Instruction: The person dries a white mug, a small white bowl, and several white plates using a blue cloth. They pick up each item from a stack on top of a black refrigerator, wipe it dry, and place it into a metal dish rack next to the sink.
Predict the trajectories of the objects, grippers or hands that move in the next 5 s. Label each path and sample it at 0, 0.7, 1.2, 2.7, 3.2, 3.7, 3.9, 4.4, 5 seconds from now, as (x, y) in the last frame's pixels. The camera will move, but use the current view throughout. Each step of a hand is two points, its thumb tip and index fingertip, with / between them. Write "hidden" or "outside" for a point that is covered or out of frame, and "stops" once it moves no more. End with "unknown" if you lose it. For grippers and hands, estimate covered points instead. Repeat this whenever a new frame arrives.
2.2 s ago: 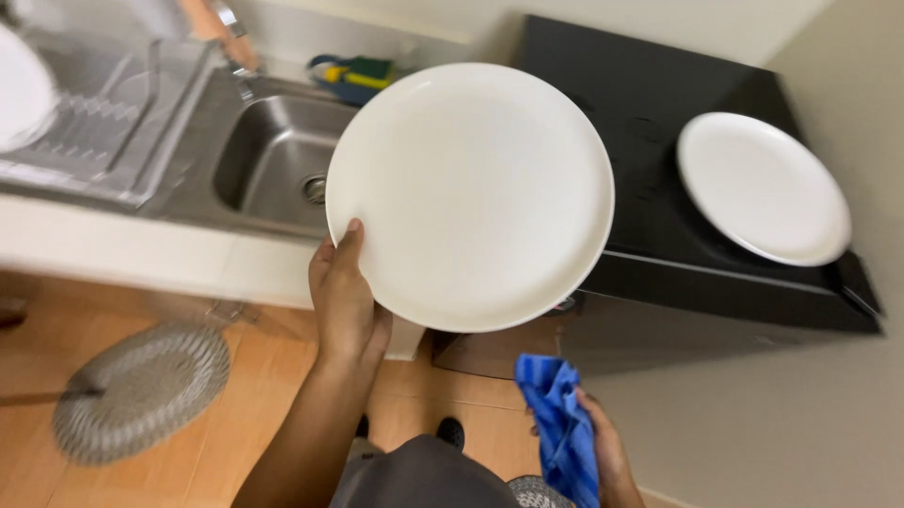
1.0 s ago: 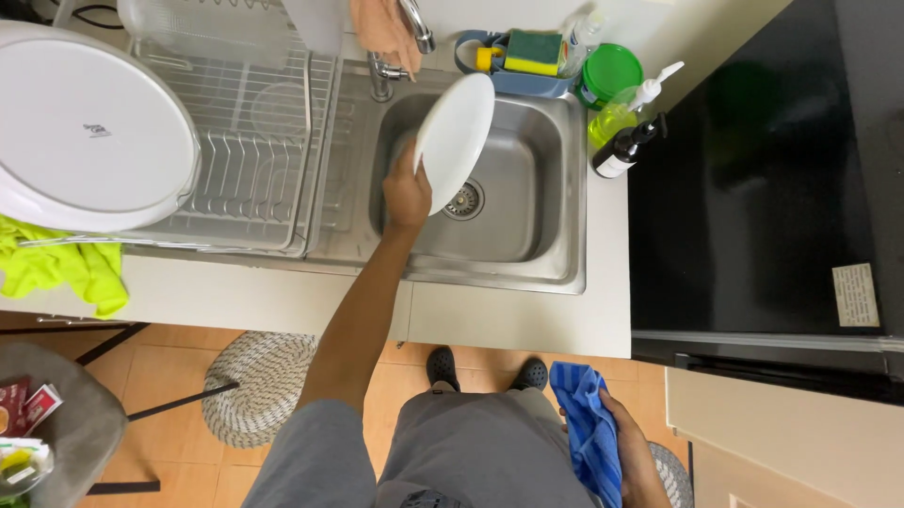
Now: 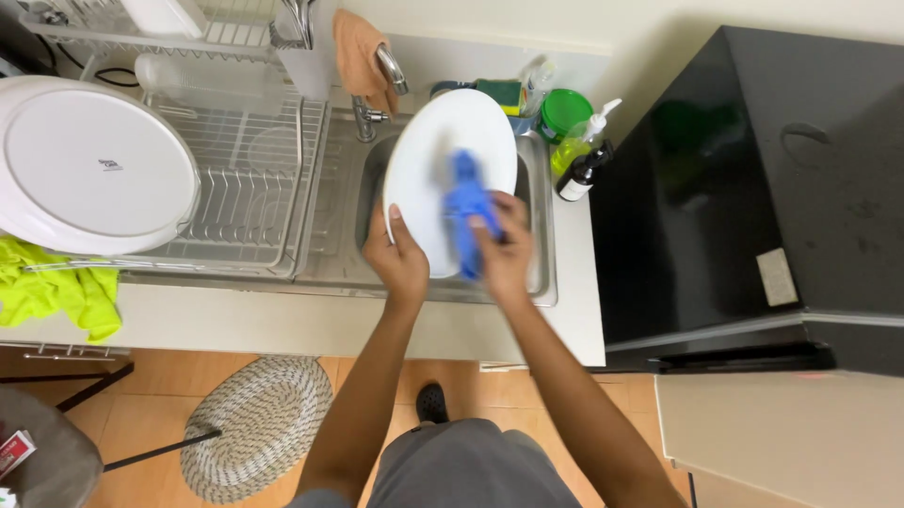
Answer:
large white plate: (448, 181) (470, 275) (518, 345) (396, 311) (473, 302) (392, 282) (384, 275) (273, 201) (155, 165)
blue striped cloth: (469, 212) (500, 404) (507, 431) (446, 302) (336, 249) (455, 341) (409, 261) (251, 157) (213, 216)
left hand: (396, 208)/(398, 192) (408, 348)/(423, 337) (445, 400)/(458, 384) (259, 337)/(286, 327) (343, 312)/(364, 307) (244, 315)/(267, 304) (211, 295)/(230, 284) (129, 273)/(109, 242) (24, 206)/(37, 206)
right hand: (474, 230)/(472, 215) (513, 416)/(510, 390) (509, 453)/(514, 394) (459, 328)/(461, 294) (488, 292)/(456, 278) (457, 334)/(430, 311) (393, 280)/(398, 249) (238, 150)/(244, 152) (216, 196)/(224, 204)

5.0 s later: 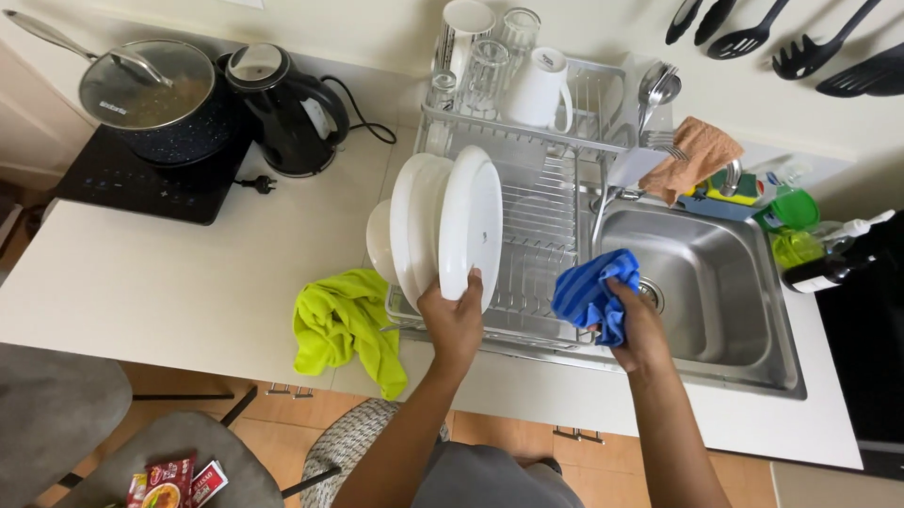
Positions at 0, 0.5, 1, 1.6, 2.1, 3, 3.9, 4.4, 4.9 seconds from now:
large white plate: (470, 226) (487, 233) (495, 239) (490, 244) (506, 249) stops
blue striped cloth: (595, 294) (573, 302) (549, 297) (533, 303) (674, 415) outside outside outside outside
left hand: (477, 273)/(477, 272) (500, 272)/(499, 266) (508, 276)/(488, 255) (501, 297)/(475, 257) (665, 396)/(654, 370) outside outside outside outside
right hand: (616, 278)/(602, 283) (591, 285)/(577, 289) (556, 294)/(545, 297) (533, 301)/(522, 307) (718, 406)/(682, 385) outside outside outside outside

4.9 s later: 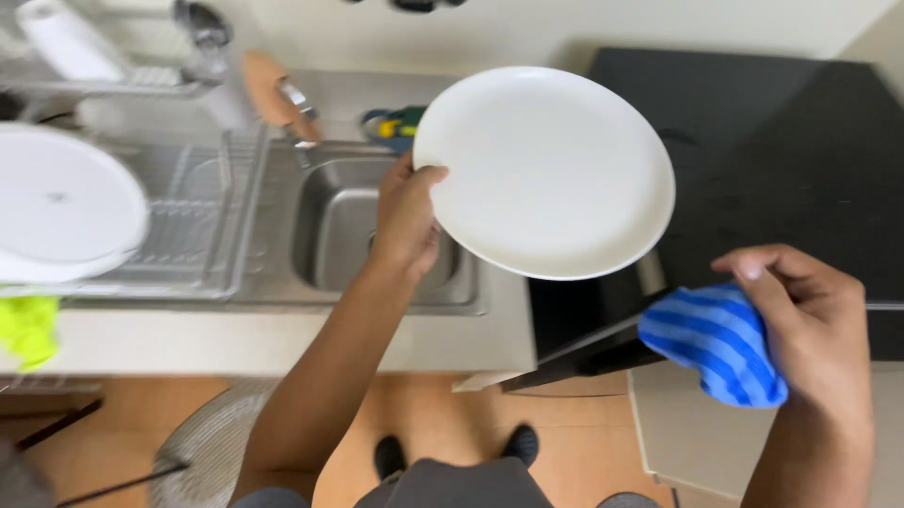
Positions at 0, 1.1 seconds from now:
white plate: (544, 172) (356, 202)
blue striped cloth: (716, 340) (508, 361)
left hand: (446, 169)/(449, 149) (346, 193)/(336, 172)
right hand: (736, 260)/(722, 267) (513, 313)/(505, 326)

